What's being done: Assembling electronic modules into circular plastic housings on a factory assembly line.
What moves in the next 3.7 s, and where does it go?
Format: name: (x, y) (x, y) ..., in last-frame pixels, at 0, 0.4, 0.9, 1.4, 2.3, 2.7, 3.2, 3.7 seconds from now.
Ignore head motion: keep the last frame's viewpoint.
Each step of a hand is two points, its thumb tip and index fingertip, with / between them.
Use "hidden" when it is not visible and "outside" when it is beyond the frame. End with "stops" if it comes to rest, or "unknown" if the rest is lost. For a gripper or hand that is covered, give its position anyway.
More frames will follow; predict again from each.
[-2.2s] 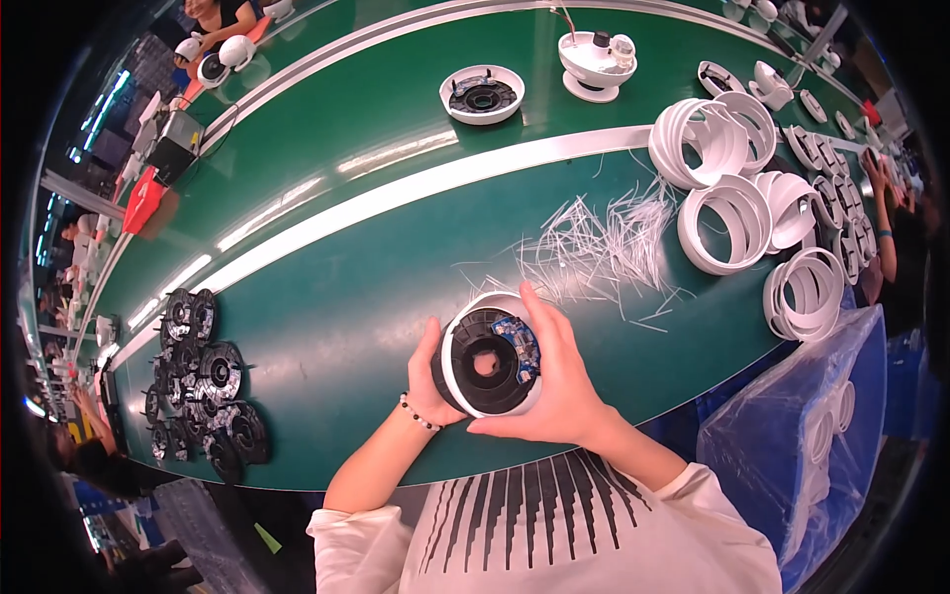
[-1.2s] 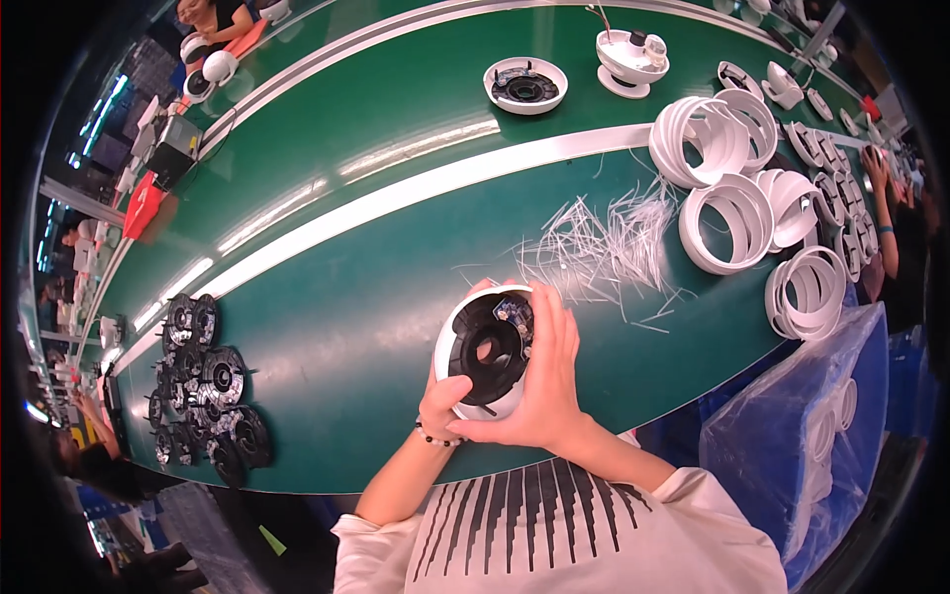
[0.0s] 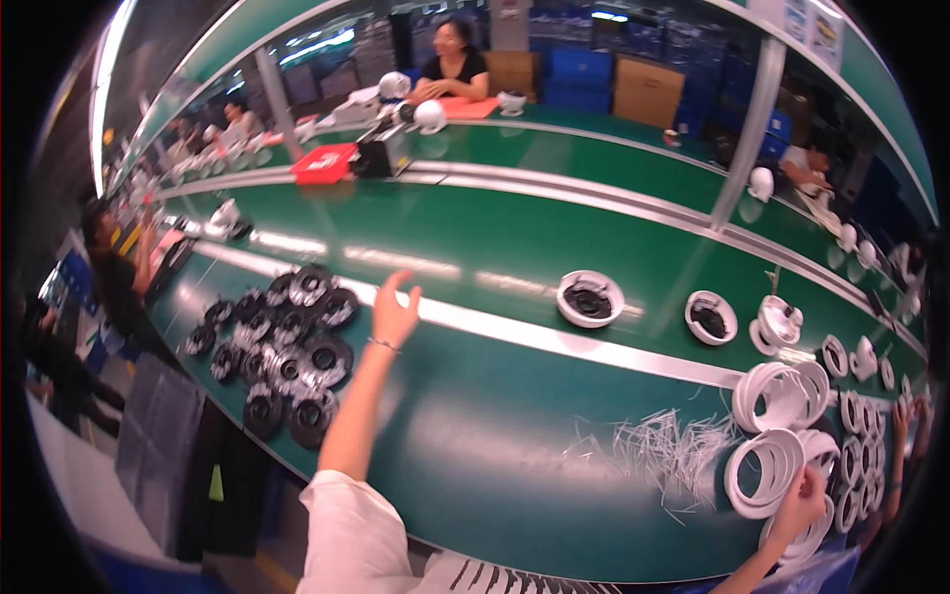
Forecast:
black round electronic module: (312, 417) (319, 403) (421, 423) (475, 414) (576, 455) (555, 459) (568, 463) (571, 462)
white plastic housing ring: (762, 475) (586, 500) (557, 508) (582, 480) (588, 455) (584, 458) (564, 469) (568, 461)
left hand: (417, 289)/(409, 273) (349, 420)/(327, 393) (434, 471)/(448, 462) (462, 424)/(443, 389) (513, 444)/(555, 434) (511, 427)/(554, 432) (503, 419)/(571, 437) (532, 443)/(559, 437)
right hand: (802, 471)/(806, 466) (630, 505)/(633, 482) (544, 558)/(575, 478) (557, 527)/(622, 449) (546, 506)/(623, 425) (539, 513)/(610, 426) (534, 518)/(588, 430) (532, 500)/(598, 425)

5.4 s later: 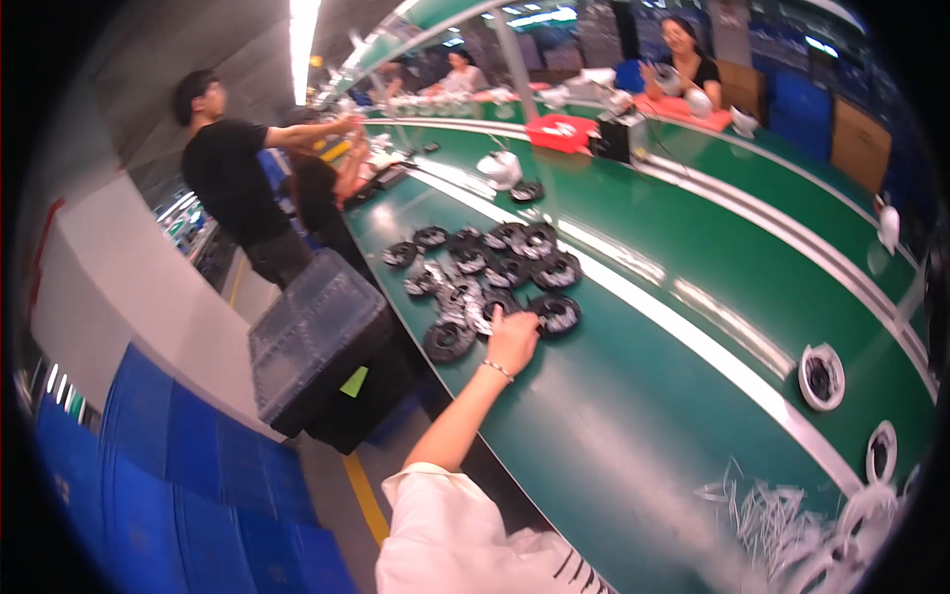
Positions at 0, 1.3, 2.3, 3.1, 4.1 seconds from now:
black round electronic module: (552, 315) (684, 469) (707, 518) (726, 513) (787, 378)
white plastic housing ring: hidden (733, 542) (730, 524) (736, 517) (786, 379)
left hand: (535, 334)/(537, 323) (678, 439)/(684, 426) (684, 469)/(709, 489) (686, 457)/(722, 486) (760, 337)/(774, 345)
right hand: outside (663, 568)/(756, 533) (643, 559)/(744, 509) (658, 552)/(752, 500) outside/(808, 590)

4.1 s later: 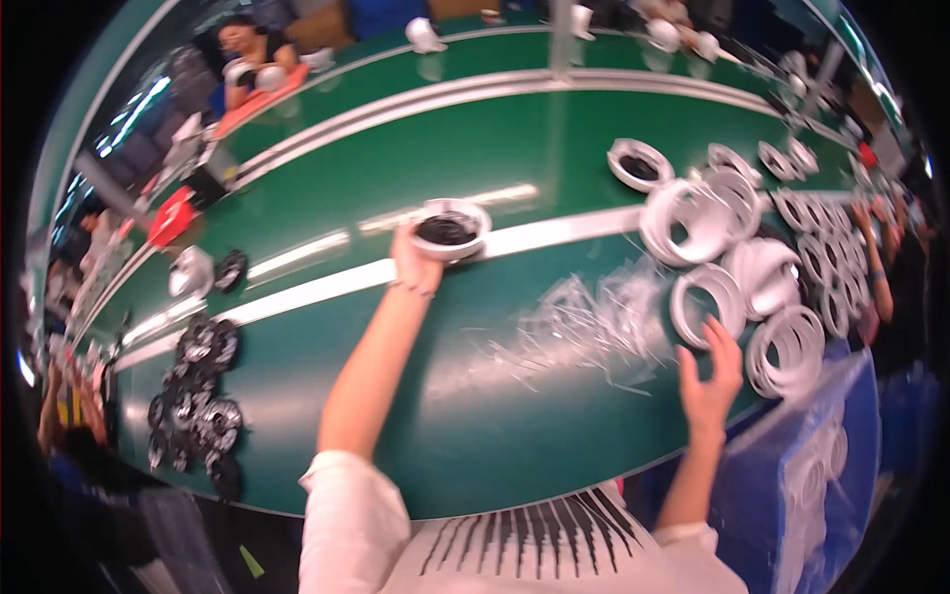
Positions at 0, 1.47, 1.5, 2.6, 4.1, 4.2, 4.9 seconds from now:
black round electronic module: (447, 230) (657, 176) stops
white plastic housing ring: (450, 230) (658, 174) stops
black round electronic module: (200, 383) (344, 392) (347, 394) (488, 382) (423, 419) (429, 413) (400, 395)
white plastic housing ring: (708, 306) (671, 339) (625, 360) (512, 378) (444, 410) (448, 405) (406, 396)
left hand: (406, 221)/(429, 211) (373, 361)/(356, 321) (377, 365)/(362, 328) (460, 402)/(482, 349) (460, 408)/(466, 336) (464, 404)/(467, 334) (392, 368)/(438, 327)
right hand: (679, 354)/(699, 327) (672, 393)/(673, 394) (637, 416)/(638, 419) (495, 434)/(574, 333) (460, 438)/(502, 343) (462, 436)/(510, 341) (443, 451)/(468, 327)

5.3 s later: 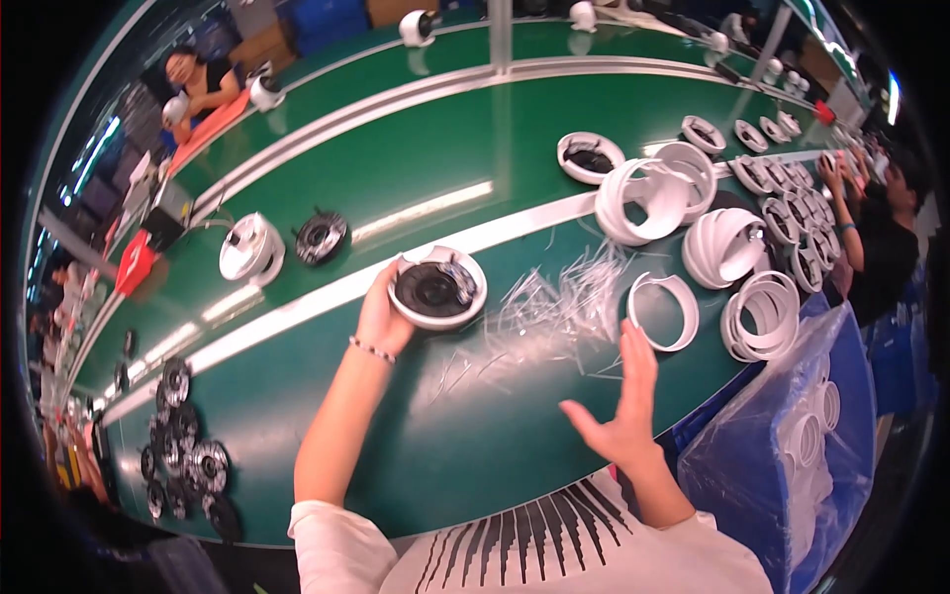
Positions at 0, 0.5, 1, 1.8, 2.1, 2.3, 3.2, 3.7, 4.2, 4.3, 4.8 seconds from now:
black round electronic module: (435, 288) (552, 171) stops
white plastic housing ring: (438, 288) (552, 169) stops
black round electronic module: (321, 238) (321, 238) (361, 228) (453, 318) (499, 360) (484, 379) (453, 384) (442, 404) (528, 254) (528, 207) (483, 208)
white plastic housing ring: (662, 312) (666, 323) (558, 410) (552, 354) (504, 368) (476, 390) (449, 395) (430, 412) (532, 252) (530, 206) (483, 205)
white plastic housing ring: hidden hidden hidden (645, 206) (645, 206) (645, 206) (645, 206) (645, 206) (645, 206) (645, 206) (671, 209)
left hand: (399, 257)/(425, 257) (437, 171)/(432, 171) (354, 225)/(334, 207) (445, 321)/(430, 294) (446, 331)/(499, 317) (437, 326)/(498, 323) (441, 327)/(491, 325) (417, 333)/(491, 329) (455, 240)/(487, 236) (455, 200)/(479, 196) (504, 233)/(489, 215)
right hand: (574, 402)/(625, 334) (646, 362)/(650, 357) (524, 465)/(521, 445) (534, 411)/(589, 291) (502, 421)/(547, 285) (498, 439)/(523, 299) (508, 435)/(500, 309) (514, 437)/(477, 318) (567, 325)/(600, 266) (613, 281)/(632, 249) (661, 236)/(657, 224)

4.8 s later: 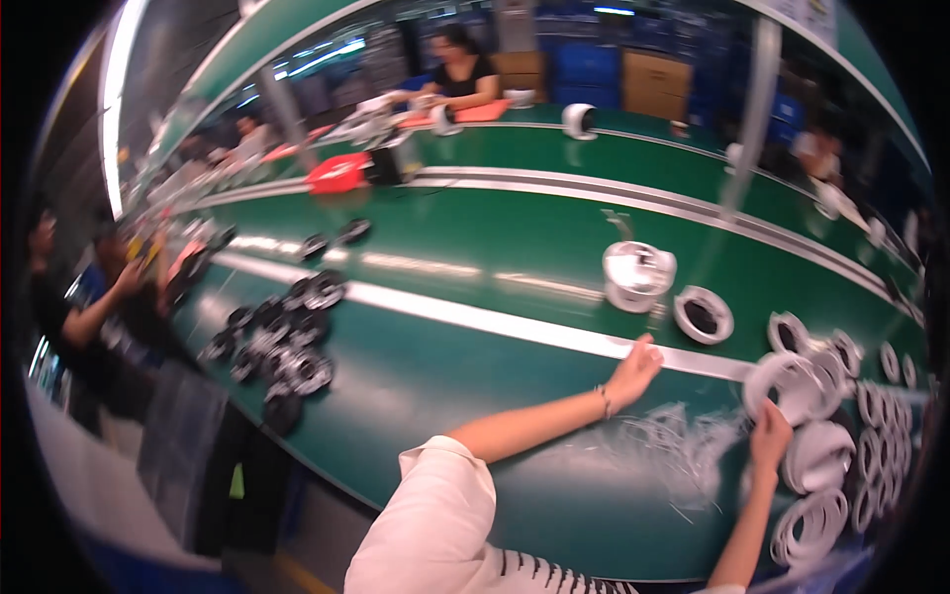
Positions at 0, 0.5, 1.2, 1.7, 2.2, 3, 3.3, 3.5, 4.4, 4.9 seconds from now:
black round electronic module: (307, 373) (294, 377) (324, 421) (324, 421) (324, 421) (403, 405) (448, 415) (480, 445) (508, 435) (520, 421)
white plastic housing ring: (781, 391) (773, 389) (550, 503) (542, 502) (537, 503) (525, 505) (506, 484) (447, 476) (498, 433) (517, 413)
left hand: (653, 353)/(647, 333) (327, 406)/(314, 384) unknown
right hand: (763, 410)/(764, 400) (756, 443)/(763, 428) (550, 539)/(546, 527) (542, 538)/(564, 470) (541, 531)/(576, 457) (527, 533)/(584, 457) (519, 519)/(586, 436) (477, 501)/(550, 420) (505, 488)/(559, 391) (516, 488)/(557, 387)

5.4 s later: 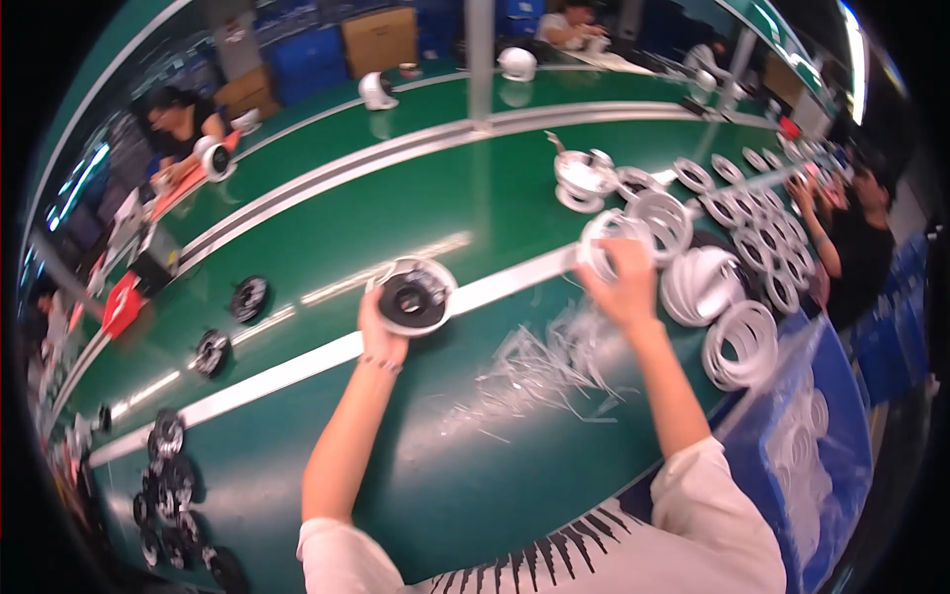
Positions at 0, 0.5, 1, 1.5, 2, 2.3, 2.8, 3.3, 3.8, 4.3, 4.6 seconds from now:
black round electronic module: (413, 298) (402, 258) stops
white plastic housing ring: (414, 296) (403, 256) stops
black round electronic module: (249, 298) (249, 298) (310, 296) (364, 415) (387, 418) (442, 420) (432, 435) (432, 429) (424, 427) (440, 378) (456, 272)
white plastic housing ring: (615, 247) (626, 255) (562, 310) (469, 492) (460, 433) (454, 413) (438, 437) (437, 432) (426, 429) (440, 376) (457, 270)
left hand: (389, 285)/(409, 276) (340, 248)/(323, 240) (324, 325)/(313, 310) (369, 437)/(344, 408) (374, 412)/(367, 400) (402, 413)/(425, 390) (393, 412)/(435, 398) (386, 412)/(421, 383) (385, 438)/(424, 381) (396, 364)/(429, 335) (418, 253)/(432, 250)
right hand: (583, 277)/(602, 252) (626, 265)/(632, 260) (571, 374)/(572, 373) (501, 536)/(470, 498) (453, 495)/(472, 386) (445, 471)/(478, 361) (446, 493)/(452, 385) (450, 486)/(450, 376) (427, 489)/(448, 372) (440, 436)/(486, 321) (591, 268)/(615, 241)

